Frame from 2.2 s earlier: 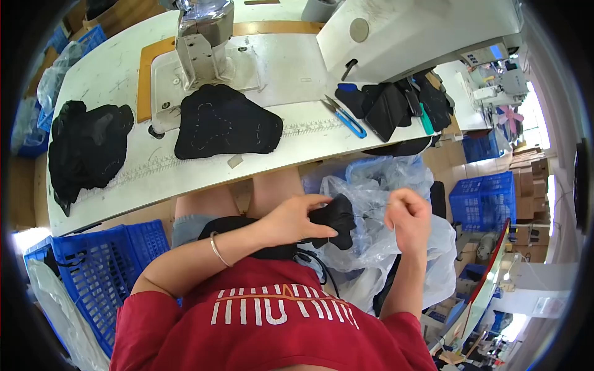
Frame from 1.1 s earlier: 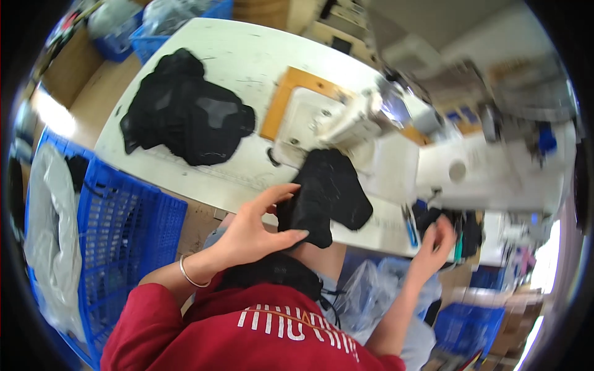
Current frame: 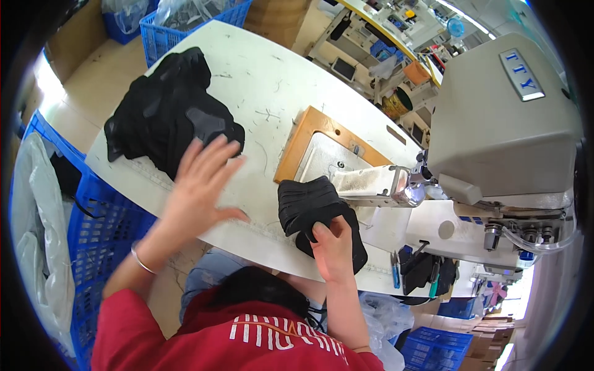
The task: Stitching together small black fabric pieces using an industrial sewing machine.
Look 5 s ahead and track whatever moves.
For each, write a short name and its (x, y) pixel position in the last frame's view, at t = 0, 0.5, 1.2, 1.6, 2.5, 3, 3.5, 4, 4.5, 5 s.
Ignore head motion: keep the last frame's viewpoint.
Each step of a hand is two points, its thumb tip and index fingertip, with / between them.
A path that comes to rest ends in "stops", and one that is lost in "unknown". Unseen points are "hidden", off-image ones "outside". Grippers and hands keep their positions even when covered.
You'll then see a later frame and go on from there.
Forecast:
stack of small black patches: (309, 205) (288, 214) (284, 191) (292, 178) stops
small black three-lobed patch: hidden hidden hidden (326, 227) (289, 258) (278, 239) (331, 294) (280, 275) (267, 306) (247, 283)
left hand: (236, 215)/(241, 158) (286, 223)/(288, 179) (286, 197)/(280, 155) (295, 187)/(283, 138) (268, 242)/(273, 232) (277, 242)/(281, 231) (323, 300)/(323, 290) unknown
right hand: (313, 224)/(313, 203) (294, 234)/(302, 195) (304, 200)/(311, 192) (336, 234)/(333, 219) (315, 276)/(329, 270) (393, 324)/(403, 324) (368, 310)/(386, 285) (291, 280)/(293, 271) (273, 299)/(258, 291) (220, 234)/(219, 251)

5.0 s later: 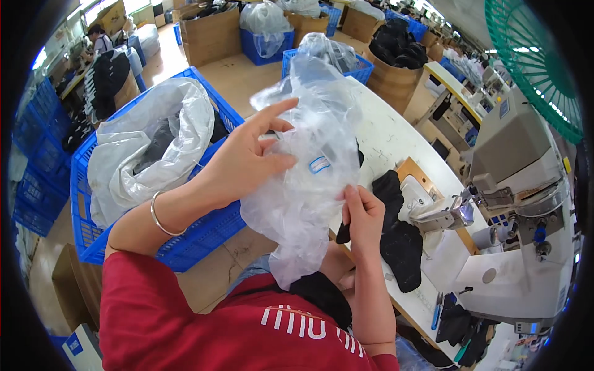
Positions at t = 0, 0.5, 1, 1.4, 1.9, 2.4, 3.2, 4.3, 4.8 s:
small black three-lobed patch: (343, 232) (341, 239) hidden hidden hidden (414, 291) (386, 225) (411, 250) (410, 250)
large black fabric panel: (402, 252) (402, 252) (402, 252) (402, 252) (402, 252) (402, 252) (403, 253) (422, 259) (420, 260)
clear plastic bag with label: (304, 167) (290, 170) (105, 133) (107, 195) (112, 204) hidden hidden hidden hidden
left hand: (293, 162)/(297, 106) (283, 161)/(292, 111) (98, 130)/(99, 119) (103, 224)/(102, 221) (259, 151)/(264, 145) (405, 290)/(414, 278) (381, 226)/(382, 224) (407, 245)/(405, 243) (405, 246)/(402, 243)
right hand: (346, 188)/(337, 202) (347, 194)/(332, 214) (364, 271)/(371, 275) outside/(409, 361) outside/(392, 367) (408, 302)/(434, 280) (413, 276)/(428, 269) (413, 270)/(410, 269) (414, 269)/(412, 269)

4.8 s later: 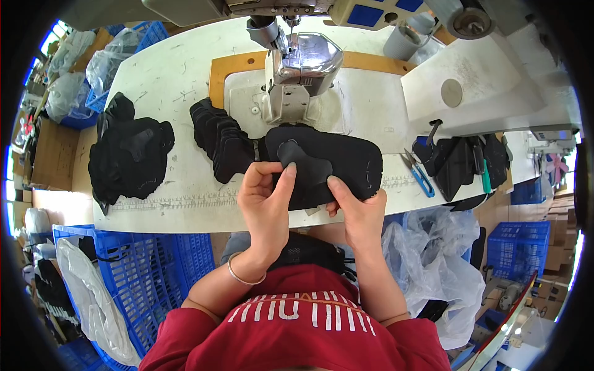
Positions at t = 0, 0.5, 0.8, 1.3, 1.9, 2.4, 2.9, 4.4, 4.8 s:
small black three-lobed patch: (303, 164) (306, 165) (302, 168) (265, 114) (276, 73) (266, 78) (263, 78) (268, 95) (277, 95)
large black fabric panel: (327, 164) (328, 169) (329, 170) (292, 122) (279, 85) (284, 83) (282, 84) (277, 85) (277, 86)
left hand: (291, 167)/(283, 169) (297, 166)/(284, 151) (318, 178)/(316, 166) (288, 124)/(293, 117) (271, 85)/(277, 75) (269, 63)/(275, 63) (268, 63)/(276, 63) (270, 65)/(273, 60) (274, 76)/(276, 74)
right hand: (330, 180)/(330, 178) (334, 181)/(337, 178) (335, 184)/(337, 181) (333, 122)/(334, 97) (320, 72)/(313, 64) (318, 70)/(313, 63) (318, 68)/(312, 61) (301, 92)/(296, 113) (322, 89)/(316, 108)

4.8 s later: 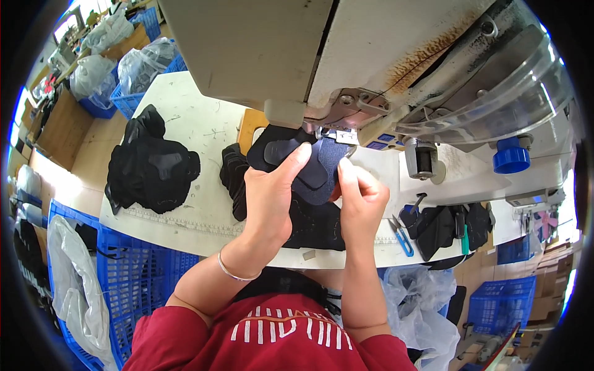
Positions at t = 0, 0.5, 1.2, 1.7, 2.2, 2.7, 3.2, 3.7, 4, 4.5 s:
small black three-lobed patch: (303, 164) (304, 161) (301, 158) (303, 158) (303, 153) (304, 146) (304, 154) (305, 146) (304, 142) (281, 136)
large black fabric panel: (305, 160) (304, 161) (301, 161) (301, 159) (301, 157) (302, 147) (316, 148) (310, 146) (307, 145) (281, 139)
left hand: (304, 149)/(305, 147) (289, 145)/(292, 162) (307, 168)/(306, 165) (310, 168)/(309, 166) (312, 159)/(313, 161) (313, 156)/(314, 171) (306, 138)/(305, 148) (303, 132)/(308, 138) (304, 135)/(307, 145) (307, 144)/(308, 142)
right hand: (336, 165)/(328, 179) (330, 178)/(327, 190) (325, 179)/(331, 197) (328, 181)/(326, 196) (332, 171)/(330, 184) (328, 161)/(324, 177) (310, 158)/(303, 173) (299, 213)/(294, 214) (321, 223)/(313, 228) (313, 182)/(320, 154)

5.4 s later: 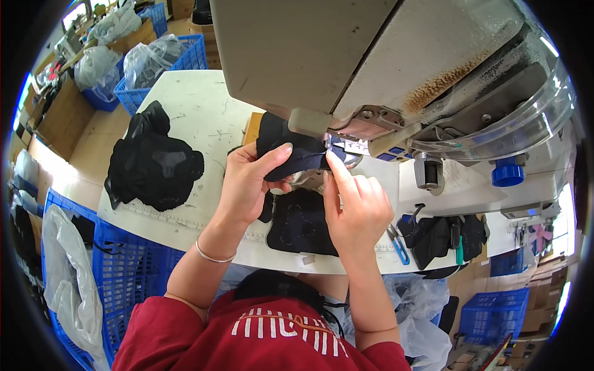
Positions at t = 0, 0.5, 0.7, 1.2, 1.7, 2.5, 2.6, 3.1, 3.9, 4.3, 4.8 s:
small black three-lobed patch: (302, 148) (299, 151) (300, 154) (307, 164) (312, 166) (311, 166) (312, 163) (311, 151) (306, 140) stops
large black fabric panel: (291, 147) (286, 154) (288, 156) (291, 167) (294, 170) (294, 170) (295, 167) (294, 152) (293, 138) (289, 136) (285, 138)
left hand: (286, 147)/(289, 151) (295, 162)/(299, 162) (299, 166)/(303, 164) (313, 184)/(312, 171) (322, 183)/(324, 176) (318, 186)/(322, 198) (318, 183)/(322, 196) (312, 164)/(314, 184) (314, 143)/(322, 149) stops
right hand: (329, 177)/(332, 156) (333, 173)/(337, 156) (338, 173)/(341, 157) (340, 175)/(339, 161) (335, 192)/(327, 198) (335, 189)/(330, 206) (335, 186)/(330, 204) (330, 171)/(323, 181) (322, 195)/(314, 201) (307, 229)/(302, 235) (302, 234)/(296, 238)

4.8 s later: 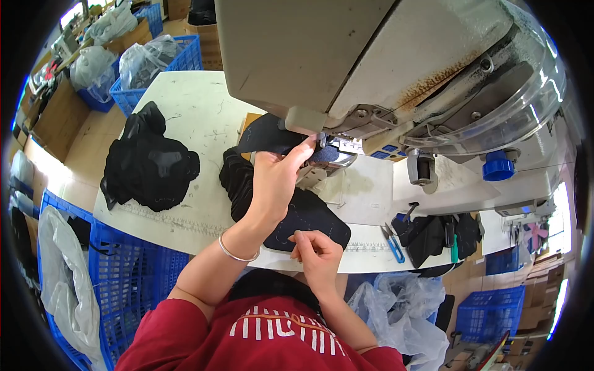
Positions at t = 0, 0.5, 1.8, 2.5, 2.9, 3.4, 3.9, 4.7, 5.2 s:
small black three-lobed patch: (297, 141) (304, 144) (290, 157) (297, 166) (306, 168) (304, 164) (307, 159) (306, 150) (304, 145)
large black fabric panel: (280, 138) (298, 146) (289, 168) (304, 179) (314, 179) (319, 177) (319, 174) (311, 168) (311, 161)
left hand: (309, 146)/(317, 152) (289, 115)/(286, 106) (294, 152)/(291, 146) (311, 176)/(311, 165) (324, 177)/(324, 164) (324, 172)/(320, 157) (324, 165)/(320, 147) (310, 145)/(311, 140) (309, 133)/(310, 131)
right hand: (297, 233)/(292, 238) (315, 205)/(318, 194) (319, 181)/(322, 164) (341, 180)/(339, 164) (350, 171)/(344, 157) (374, 158)/(365, 160) (370, 160)/(364, 160) (333, 182)/(332, 173) (331, 172)/(331, 161)

